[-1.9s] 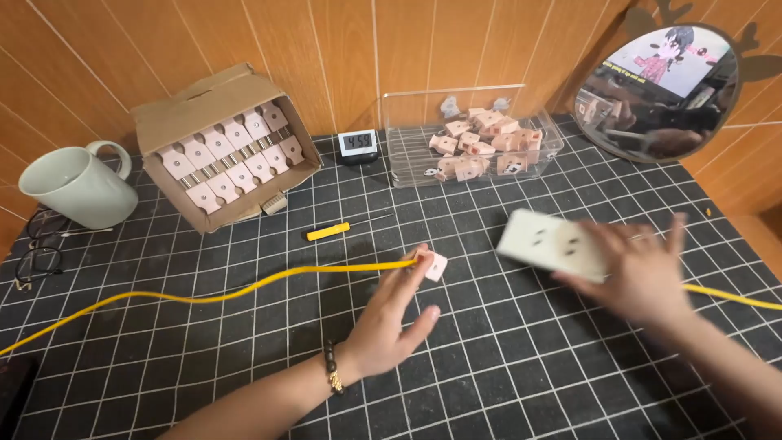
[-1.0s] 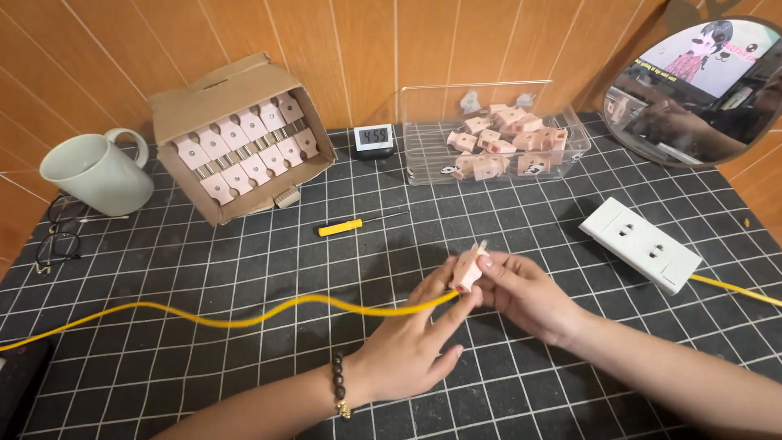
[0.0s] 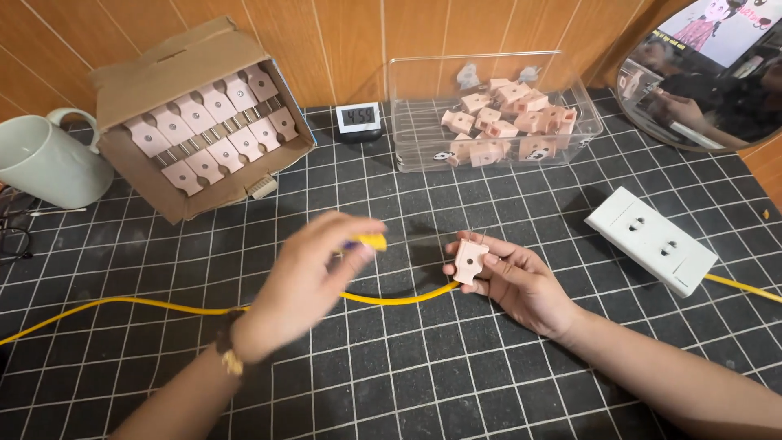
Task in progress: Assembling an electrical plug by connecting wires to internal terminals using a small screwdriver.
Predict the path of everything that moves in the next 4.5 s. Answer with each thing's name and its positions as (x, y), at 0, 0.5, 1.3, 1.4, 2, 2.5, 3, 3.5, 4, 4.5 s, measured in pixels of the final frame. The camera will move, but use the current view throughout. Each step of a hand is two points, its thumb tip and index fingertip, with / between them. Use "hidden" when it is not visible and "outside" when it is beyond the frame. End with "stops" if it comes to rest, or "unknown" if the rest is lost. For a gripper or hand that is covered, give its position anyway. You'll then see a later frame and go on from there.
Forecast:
yellow-handled screwdriver: (374, 242) (406, 281) (399, 271) stops
left hand: (364, 246)/(383, 225) (404, 284)/(412, 280) (381, 281)/(407, 255) (386, 279)/(400, 261) (387, 280)/(390, 222) (385, 276)/(394, 242) (398, 291)/(400, 251) (384, 277)/(397, 258) (384, 277)/(393, 266) (390, 279)/(403, 260)
right hand: (483, 257)/(456, 231) (485, 260)/(457, 238) (475, 269)/(467, 237) (473, 271)/(466, 239) (474, 261)/(464, 235) stops

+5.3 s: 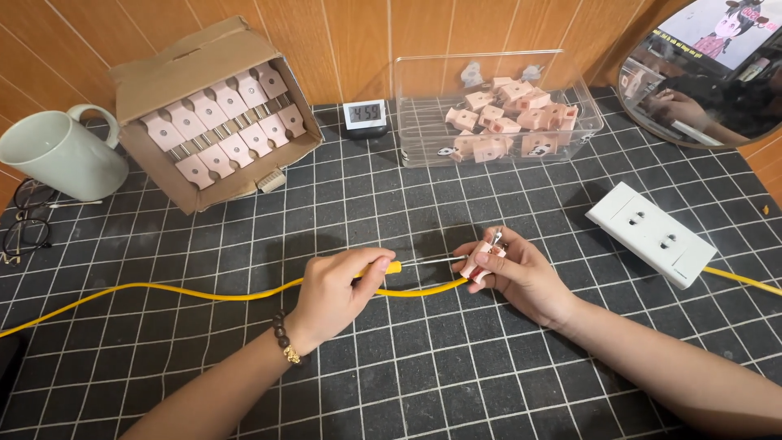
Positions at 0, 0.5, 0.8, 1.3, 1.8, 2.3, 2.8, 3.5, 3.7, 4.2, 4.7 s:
yellow-handled screwdriver: (396, 265) (392, 253) (415, 302) (407, 293) (404, 293) (408, 297) (418, 327) (420, 343) (419, 342) (414, 291) (405, 267)
pink plug base half: (486, 265) (485, 260) (486, 259) (508, 237) (516, 236) (523, 236) (531, 236) stops
pink plug cover half: (474, 260) (448, 243) (431, 242) (427, 257) (425, 253) (496, 191) (502, 198) stops
left hand: (384, 257)/(394, 257) (383, 253)/(393, 244) (410, 304)/(413, 280) (399, 291)/(406, 277) (397, 290)/(404, 276) (400, 293)/(408, 280) (405, 314)/(416, 304) (417, 319)/(417, 311) (417, 321)/(414, 313) (415, 303)/(415, 268) (397, 273)/(408, 259)
right hand: (476, 254)/(473, 244) (478, 246)/(457, 236) (479, 247)/(457, 233) (496, 235)/(492, 201) (450, 334)/(426, 286) (493, 239)/(484, 202) (476, 270)/(466, 264) (481, 255)/(471, 250) (474, 263)/(470, 258) (479, 259)/(469, 240) (485, 252)/(477, 243)

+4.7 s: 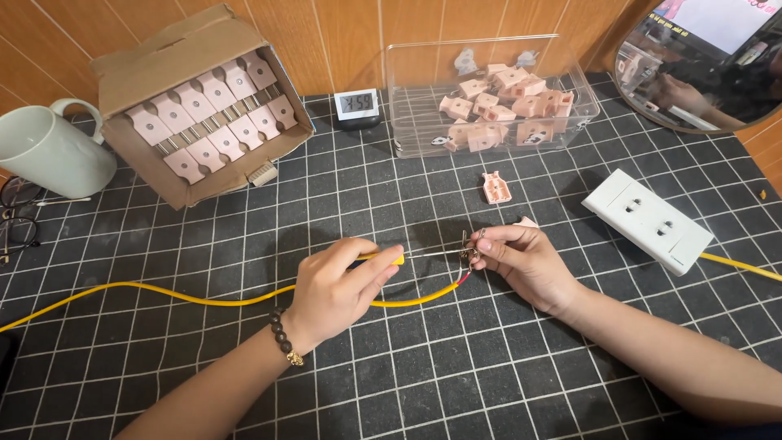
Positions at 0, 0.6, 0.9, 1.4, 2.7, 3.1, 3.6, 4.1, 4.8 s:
yellow-handled screwdriver: (400, 259) (402, 263) (404, 263) (403, 265) (409, 283) (399, 260) (399, 264) (402, 264) (407, 313)
metal plug prong: hidden (480, 247) (480, 245) (479, 249) (454, 232) stops
metal plug prong: hidden (464, 242) (467, 241) (469, 279) (470, 256) (474, 255) (473, 258) (477, 252) (480, 246)
left hand: (391, 265)/(402, 251) (389, 268)/(402, 256) (404, 274)/(411, 247) (394, 268)/(404, 258) (406, 293)/(414, 268) (385, 265)/(404, 256) (375, 266)/(401, 266) (403, 273)/(410, 251) (403, 306)/(404, 291)
right hand: (480, 243)/(473, 233) (480, 246)/(476, 242) (482, 245)/(479, 240) (484, 247)/(480, 244) (473, 253)/(462, 248) (478, 247)/(464, 245) (477, 253)/(466, 251) (480, 248)/(474, 244) (482, 243)/(476, 235)

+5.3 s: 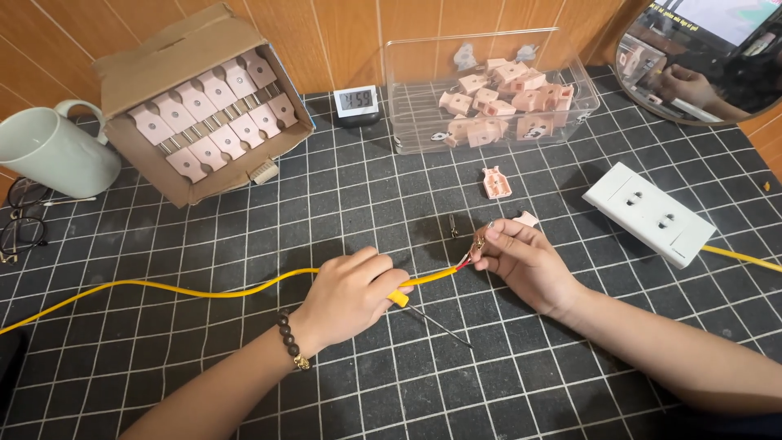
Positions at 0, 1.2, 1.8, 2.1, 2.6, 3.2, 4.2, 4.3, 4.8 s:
yellow-handled screwdriver: (404, 303) (397, 288) (398, 288) (402, 302) (406, 311) (400, 287) (425, 339) (425, 344) (413, 314)
yellow cable: (232, 293) (233, 283) (228, 289) (235, 294) (234, 296) (234, 276) (201, 232) stops
pink plug base half: (525, 220) (525, 220) (525, 220) (525, 220) (525, 220) (525, 220) (525, 220) (525, 220) (495, 254)
metal plug prong: (479, 244) (471, 242) (480, 262) hidden hidden hidden hidden hidden (439, 297)
left hand: (397, 289)/(401, 282) (393, 273)/(393, 268) (396, 270)/(395, 267) (400, 280)/(401, 275) (405, 285)/(405, 283) (388, 275)/(392, 268) (441, 315)/(446, 294) (418, 305)/(446, 299) (422, 294)/(430, 293)
right hand: (490, 228)/(479, 238) (484, 238)/(482, 247) (485, 250)/(485, 274) (481, 249)/(482, 250) (478, 250)/(463, 233) (479, 249)/(469, 252) (454, 302)/(447, 292) (453, 309)/(446, 302) (550, 246)/(501, 221)

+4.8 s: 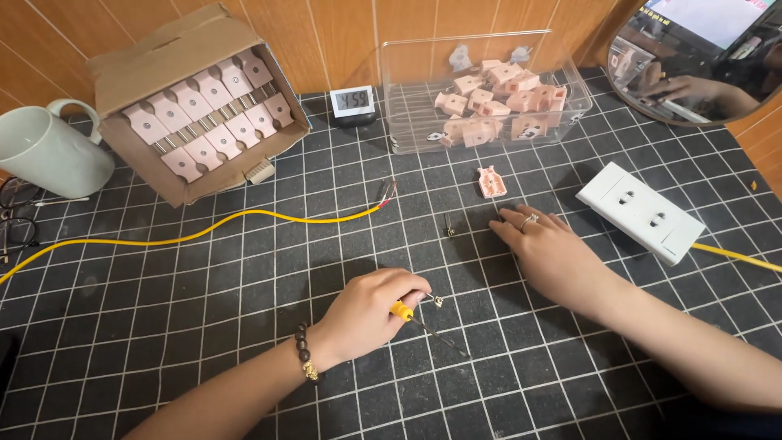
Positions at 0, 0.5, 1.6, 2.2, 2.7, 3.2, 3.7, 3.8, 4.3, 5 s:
yellow-handled screwdriver: (408, 315) (385, 312) (405, 260) (410, 273) (412, 275) (416, 273) (406, 270) (409, 262) (374, 286) (399, 327)
pink plug base half: (486, 256) (457, 289) (485, 247) (487, 241) (485, 246) (483, 245) (479, 247) (483, 239) (449, 283) (461, 259)
metal plug prong: (448, 226) (448, 226) (448, 226) (448, 226) (448, 226) (448, 226) (448, 226) (448, 226) (436, 252) (423, 281)
metal plug prong: (434, 298) (435, 292) (469, 235) (474, 230) (472, 233) (471, 235) (464, 235) (467, 229) (433, 281) (460, 244)
left hand: (416, 296)/(424, 295) (420, 294)/(424, 286) (400, 273)/(399, 251) (397, 283)/(403, 271) (413, 292)/(416, 268) (421, 295)/(417, 275) (402, 278)/(415, 266) (401, 270)/(413, 256) (394, 258)/(401, 259) (395, 294)/(411, 289)
right hand: (542, 247)/(494, 223) (467, 265)/(428, 281) (471, 255)/(466, 234) (477, 246)/(467, 238) (474, 252)/(468, 228) (472, 252)/(466, 243) (471, 255)/(464, 245) (473, 251)/(468, 233) (439, 290)/(443, 291) (454, 253)/(453, 283)

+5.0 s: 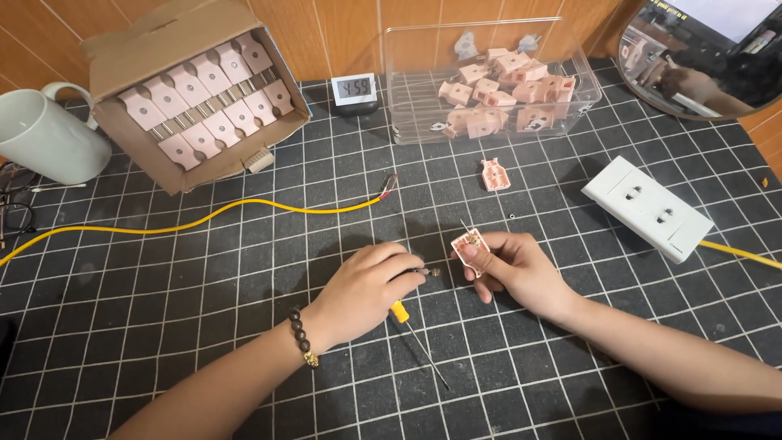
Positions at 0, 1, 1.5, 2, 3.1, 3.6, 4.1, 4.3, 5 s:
yellow-handled screwdriver: (403, 318) (393, 343) (398, 357) (386, 336) (414, 260) (419, 264) (420, 263) (418, 267) (390, 240)
pink plug base half: (472, 251) (460, 288) (462, 305) (466, 284) (493, 231) (489, 236) (490, 235) (489, 235) (515, 178)
metal plug prong: (429, 271) (440, 290) (446, 304) (448, 275) (479, 220) (476, 221) (474, 221) (475, 221) hidden
metal plug prong: (469, 235) (450, 269) (444, 290) (457, 269) (492, 216) (484, 220) (482, 220) (482, 218) hidden
left hand: (400, 285)/(417, 279) (423, 293)/(432, 287) (425, 309)/(439, 305) (409, 276)/(425, 264) (400, 267)/(414, 254) (424, 283)/(428, 263) (425, 296)/(419, 249) (416, 276)/(422, 272) (380, 253)/(390, 252)
right hand: (463, 244)/(461, 275) (456, 287)/(451, 306) (451, 304)/(464, 331) (458, 287)/(460, 307) (481, 233)/(477, 242) (481, 241)/(478, 248) (479, 242)/(474, 244) (479, 242)/(476, 249) (518, 188)/(515, 183)

